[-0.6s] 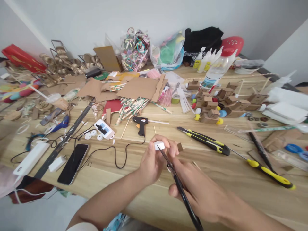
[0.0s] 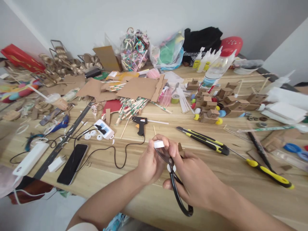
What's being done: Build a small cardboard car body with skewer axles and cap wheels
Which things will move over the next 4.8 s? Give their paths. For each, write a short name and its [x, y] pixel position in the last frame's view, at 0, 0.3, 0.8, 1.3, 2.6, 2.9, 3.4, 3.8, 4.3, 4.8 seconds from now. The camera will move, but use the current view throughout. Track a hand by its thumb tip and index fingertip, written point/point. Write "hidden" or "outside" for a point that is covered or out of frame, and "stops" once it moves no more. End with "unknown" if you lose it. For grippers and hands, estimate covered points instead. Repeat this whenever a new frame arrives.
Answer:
black-handled scissors: [174, 178] [172, 174] [191, 174] [180, 175] [182, 178] [192, 175] [194, 187] [183, 183] [196, 178] [188, 185]
white bottle cap: [159, 144] [160, 144] [158, 140] [160, 139] [161, 141] [156, 141] [159, 146] [161, 148] [158, 149] [162, 156]
left hand: [152, 136]/[166, 148] [154, 137]/[166, 145] [155, 138]/[168, 137] [155, 140]/[167, 138] [154, 141]/[168, 138] [151, 141]/[169, 135] [154, 149]/[170, 145] [157, 152]/[171, 146] [154, 153]/[174, 143] [159, 161]/[175, 157]
right hand: [166, 174]/[161, 151] [165, 170]/[163, 149] [183, 170]/[160, 166] [164, 175]/[157, 152] [162, 176]/[165, 163] [202, 174]/[172, 176] [176, 191]/[171, 179] [163, 181]/[168, 168] [214, 177]/[176, 181] [168, 198]/[172, 172]

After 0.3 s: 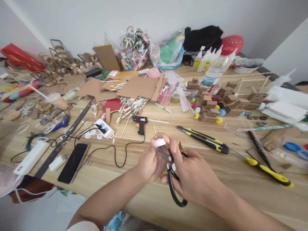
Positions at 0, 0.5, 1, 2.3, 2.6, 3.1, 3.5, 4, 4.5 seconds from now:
black-handled scissors: [172, 173] [190, 173] [180, 174] [182, 176] [192, 174] [193, 185] [182, 181] [196, 176] [188, 183]
white bottle cap: [160, 142] [158, 139] [160, 138] [161, 140] [156, 140] [159, 145] [161, 147] [158, 148] [162, 154]
left hand: [154, 136]/[166, 144] [155, 137]/[168, 136] [155, 139]/[167, 137] [154, 140]/[168, 137] [151, 140]/[169, 134] [154, 148]/[170, 143] [157, 151]/[171, 145] [154, 152]/[174, 142] [159, 159]/[175, 156]
right hand: [165, 169]/[163, 148] [183, 169]/[160, 165] [164, 173]/[157, 151] [162, 174]/[165, 162] [202, 172]/[172, 175] [175, 189]/[171, 177] [163, 180]/[168, 167] [213, 175]/[175, 180] [168, 196]/[172, 170]

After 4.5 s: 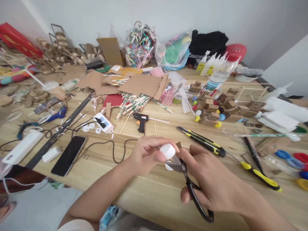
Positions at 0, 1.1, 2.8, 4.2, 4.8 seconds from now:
black-handled scissors: [189, 182] [196, 173] [221, 171] [225, 169] [225, 169]
white bottle cap: [167, 151] [157, 129] [147, 137] [156, 145] [156, 145]
cardboard bracket with skewer axle: [179, 146] [179, 146] [179, 146] [166, 147] [166, 147]
left hand: [168, 155]/[178, 154] [150, 114]/[164, 130] [148, 130]/[151, 136] [156, 142]/[160, 144] [157, 143]/[160, 144]
right hand: [171, 193]/[173, 169] [185, 174]/[178, 170] [216, 161]/[214, 165] [169, 146]/[170, 157] [168, 146]/[168, 157]

